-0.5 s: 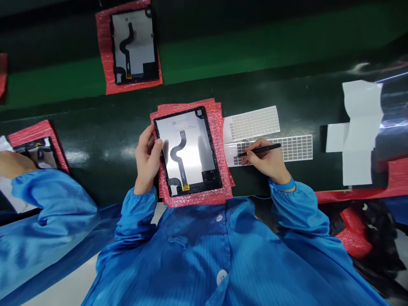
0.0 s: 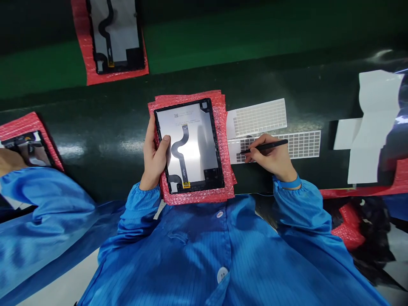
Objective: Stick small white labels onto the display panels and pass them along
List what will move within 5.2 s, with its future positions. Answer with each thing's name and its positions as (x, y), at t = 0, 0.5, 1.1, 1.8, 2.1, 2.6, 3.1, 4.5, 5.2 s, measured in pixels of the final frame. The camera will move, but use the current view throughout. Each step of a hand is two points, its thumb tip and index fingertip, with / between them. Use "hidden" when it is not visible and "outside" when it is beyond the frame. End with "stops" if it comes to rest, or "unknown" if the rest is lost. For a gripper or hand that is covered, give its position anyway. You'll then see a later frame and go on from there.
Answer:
black tweezers: (264, 147) (263, 145) (247, 109) (241, 113) (241, 113) (242, 113) (241, 113) (275, 124) (262, 105)
left hand: (168, 137)/(158, 112) (168, 136)/(157, 111) (174, 136)/(158, 108) (219, 158)/(216, 139) (219, 157)/(216, 139) (219, 157)/(216, 136) (220, 157)/(217, 136) (219, 158)/(215, 132) (218, 157)/(214, 132)
right hand: (244, 151)/(252, 149) (244, 151)/(252, 148) (229, 113)/(239, 116) (220, 119)/(230, 120) (219, 119)/(230, 121) (220, 119)/(230, 120) (220, 120)/(229, 121) (253, 125)/(262, 125) (241, 112)/(251, 108)

